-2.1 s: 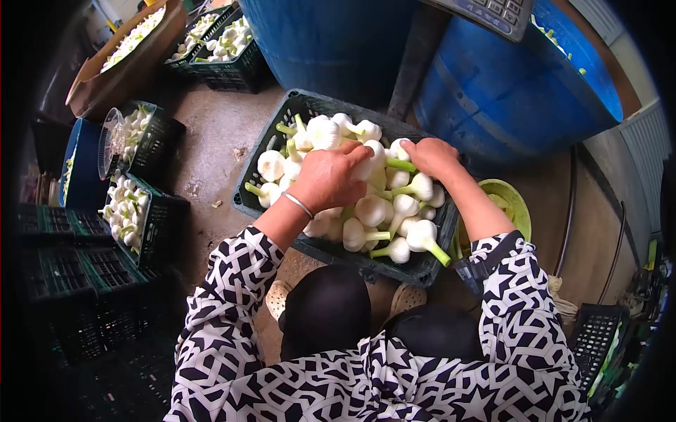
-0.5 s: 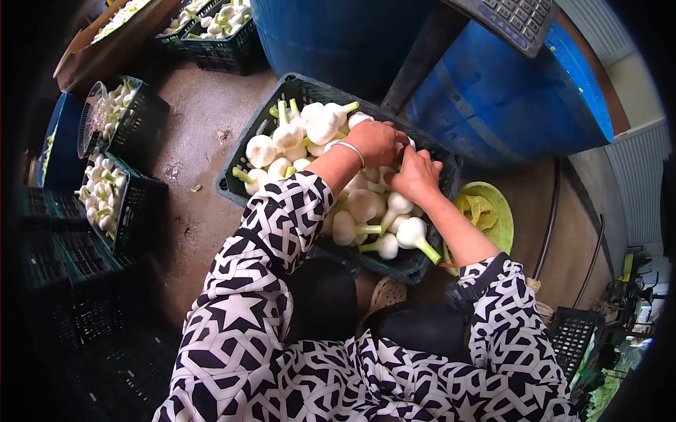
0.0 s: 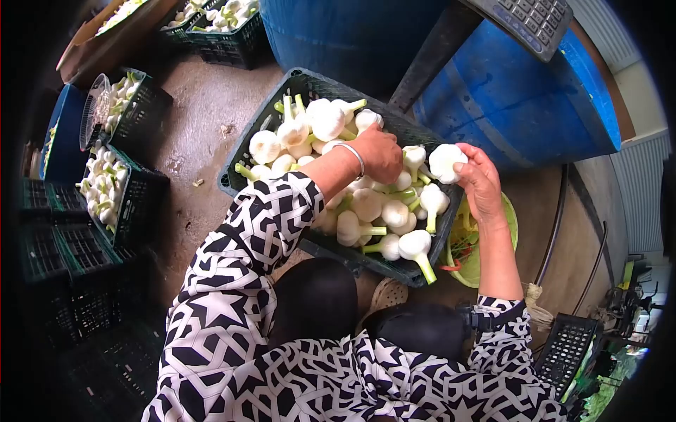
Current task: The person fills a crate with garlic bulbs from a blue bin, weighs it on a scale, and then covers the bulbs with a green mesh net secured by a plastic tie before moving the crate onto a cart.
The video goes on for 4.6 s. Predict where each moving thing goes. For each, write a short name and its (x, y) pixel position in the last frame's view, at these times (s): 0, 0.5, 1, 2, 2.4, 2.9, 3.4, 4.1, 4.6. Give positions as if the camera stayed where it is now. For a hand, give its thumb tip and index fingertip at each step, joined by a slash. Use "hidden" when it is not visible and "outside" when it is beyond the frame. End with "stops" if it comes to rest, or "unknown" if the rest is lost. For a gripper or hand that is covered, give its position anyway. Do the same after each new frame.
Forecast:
green plastic tie: hidden hidden hidden hidden hidden (433, 295) (374, 386) outside outside
white garlic bulb: (447, 162) (408, 146) (401, 155) stops
left hand: (384, 169)/(390, 172) (374, 164)/(388, 154) (364, 168)/(376, 121) (317, 124)/(316, 91) (233, 153)/(241, 160) (219, 176)/(235, 180) (209, 180)/(215, 179) (207, 183)/(205, 188) (225, 191)/(222, 194)
right hand: (453, 166)/(452, 147) (405, 145)/(417, 140) (436, 167)/(440, 159) (499, 242)/(497, 234) (471, 248)/(468, 243) (538, 314)/(541, 310) outside (445, 259)/(437, 259) (452, 259)/(443, 266)

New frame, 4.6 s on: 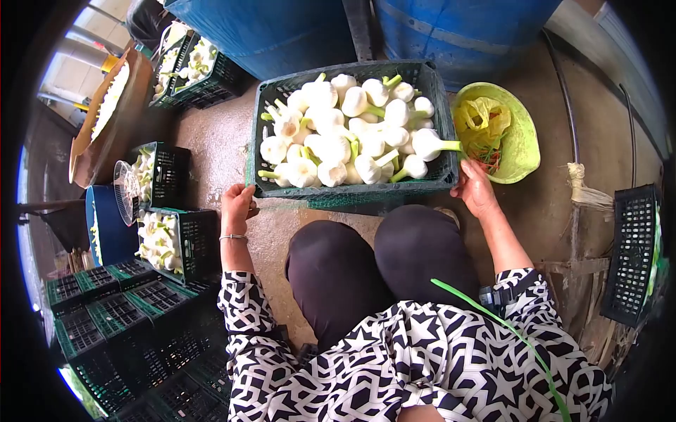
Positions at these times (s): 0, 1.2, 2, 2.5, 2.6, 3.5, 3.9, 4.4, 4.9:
green mesh net bag: (354, 135) (355, 135) (367, 139) (360, 131) (361, 131) (361, 130) (356, 143) (362, 152) (360, 145)
left hand: (252, 183)/(250, 188) (253, 172)/(248, 171) (207, 166)/(211, 167) (419, 157)/(435, 140) (426, 160)/(439, 145) (419, 155)/(429, 126) (408, 136)/(406, 117) (383, 103)/(375, 77) (385, 108)/(392, 87)
right hand: (465, 158)/(461, 168) (461, 161)/(456, 166) (493, 79)/(486, 88) (508, 136)/(507, 143) (510, 136)/(508, 144) (452, 120)/(453, 128) (449, 69)/(450, 81) (436, 80)/(435, 82) (435, 37)/(436, 40)

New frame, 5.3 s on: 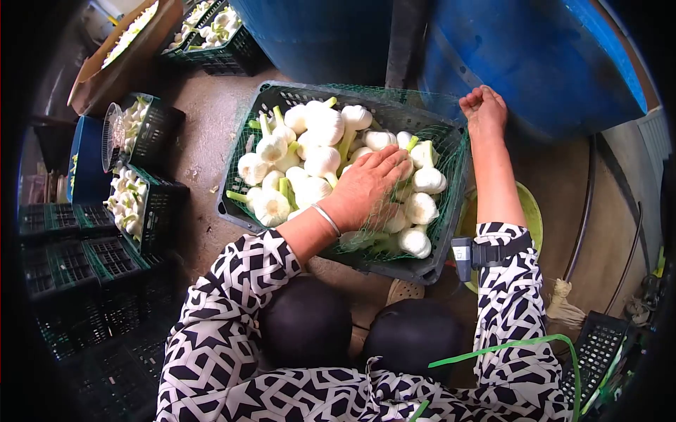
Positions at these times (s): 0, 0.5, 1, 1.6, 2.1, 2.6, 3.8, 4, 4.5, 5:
green mesh net bag: (349, 177) (343, 174) (305, 166) (321, 170) (318, 168) (257, 162) (292, 161) (294, 164) (298, 166) (259, 177)
white garlic bulb: hidden hidden hidden hidden hidden hidden (365, 138) (348, 152) hidden hidden
left hand: (396, 207)/(408, 167) (349, 145)/(349, 108) (306, 122)/(314, 113) (251, 95)/(257, 100) (234, 75)/(239, 74) (191, 116)/(210, 109) (207, 140)/(214, 134) (207, 142)/(214, 138) (238, 148)/(240, 130) (186, 133)/(192, 128)
right hand: (483, 84)/(479, 84) (483, 44)/(469, 43) (452, 43)/(432, 36) (305, 89)/(322, 95) (285, 72)/(305, 77) (345, 46)/(350, 49) (361, 144)/(382, 138) (348, 156)/(367, 147) (373, 130)/(383, 116) (259, 187)/(249, 135)

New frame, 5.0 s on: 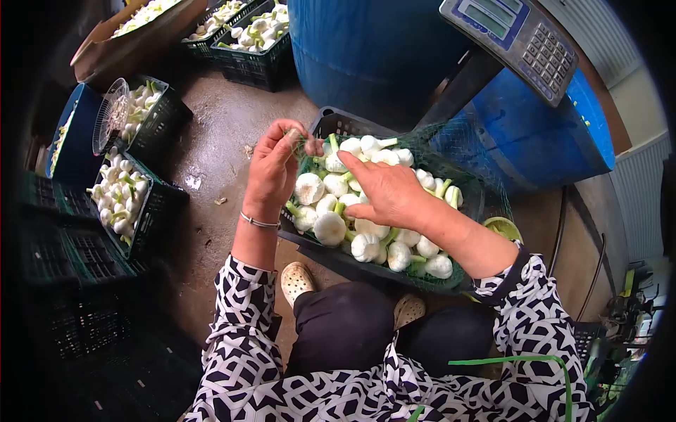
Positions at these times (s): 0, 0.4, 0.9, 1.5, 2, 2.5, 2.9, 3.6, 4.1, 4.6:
green mesh net bag: (380, 200) (377, 214) (395, 200) (406, 194) (407, 192) (394, 190) (362, 215) (389, 198) stops
green plastic tie: (533, 358) (533, 358) (533, 358) (533, 358) (533, 358) (533, 358) (533, 358) (465, 171) (436, 183) (407, 195)
left hand: (295, 138)/(304, 136) (385, 171)/(382, 141) (387, 142)/(403, 139) (411, 153)/(421, 171) (407, 136)/(415, 134) (408, 215)/(385, 139) (403, 184)/(404, 162) (400, 167)/(405, 165) (403, 202)/(417, 169) (396, 178)/(388, 169)
right hand: (356, 208)/(356, 160) (349, 126)/(354, 126) (422, 167)/(422, 159) (541, 237)/(570, 161) (388, 202)/(397, 150) (392, 173)/(393, 160) (390, 211)/(379, 176) (491, 179)/(490, 192) (416, 199)/(419, 193) (451, 227)/(453, 231)

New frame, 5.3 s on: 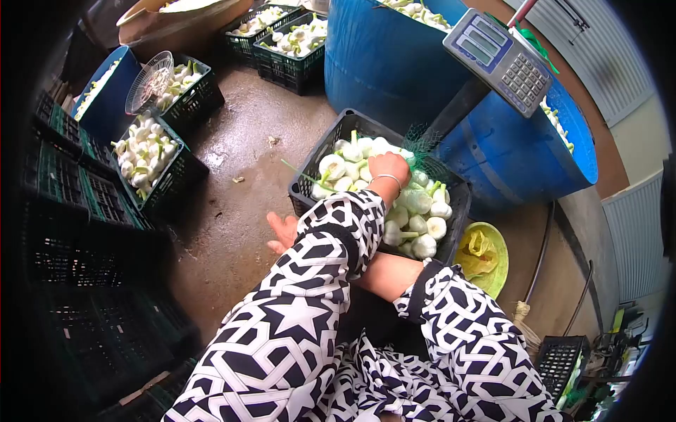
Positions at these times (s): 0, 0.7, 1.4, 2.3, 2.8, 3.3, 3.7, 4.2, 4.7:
green mesh net bag: (401, 190) (364, 180) (362, 191) (389, 182) (396, 184) (360, 177) (382, 182) (388, 173) (389, 182)
green plastic tie: (312, 178) (338, 184) (348, 146) (417, 200) (378, 209) (332, 220) (366, 115) (351, 227) (320, 185)
left hand: (400, 171)/(397, 168) (403, 169)/(400, 174) (403, 170)/(400, 170) (393, 157)/(392, 164) (395, 175)/(390, 176) (405, 174)/(407, 169) (410, 174)/(407, 163) (383, 168)/(386, 158) (393, 171)/(393, 171)
right hand: (323, 250)/(313, 236) (346, 208)/(357, 204) (337, 144)/(337, 153) (461, 188)/(458, 210) (305, 266)/(300, 266) (364, 197)/(358, 187) (378, 129)/(380, 133) (378, 225)/(383, 223) (374, 286)/(361, 283)

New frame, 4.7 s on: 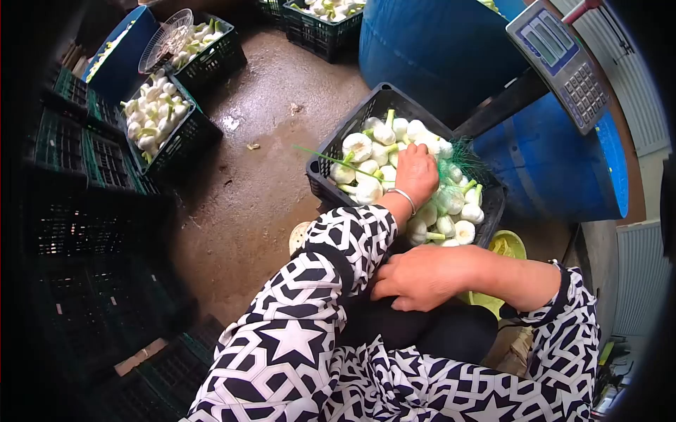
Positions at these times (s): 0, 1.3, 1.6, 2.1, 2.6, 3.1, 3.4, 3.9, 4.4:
green plastic tie: (343, 165) (342, 160) (339, 166) (463, 119) (444, 134) (439, 139) (437, 144) (420, 149) (412, 145)
left hand: (429, 162)/(428, 161) (425, 167)/(425, 165) (427, 173)/(424, 159) (433, 158)/(426, 157) (429, 160)/(426, 152) (419, 162)/(418, 152) (425, 172)/(426, 156) (424, 175)/(432, 162) (419, 163)/(422, 161)
right hand: (392, 302)/(378, 293) (410, 271)/(403, 262) (367, 179)/(373, 174) (473, 93)/(473, 109) (458, 156)/(462, 142) (427, 173)/(430, 175) (431, 175)/(431, 177) (428, 174)/(429, 176) (426, 172)/(426, 174)

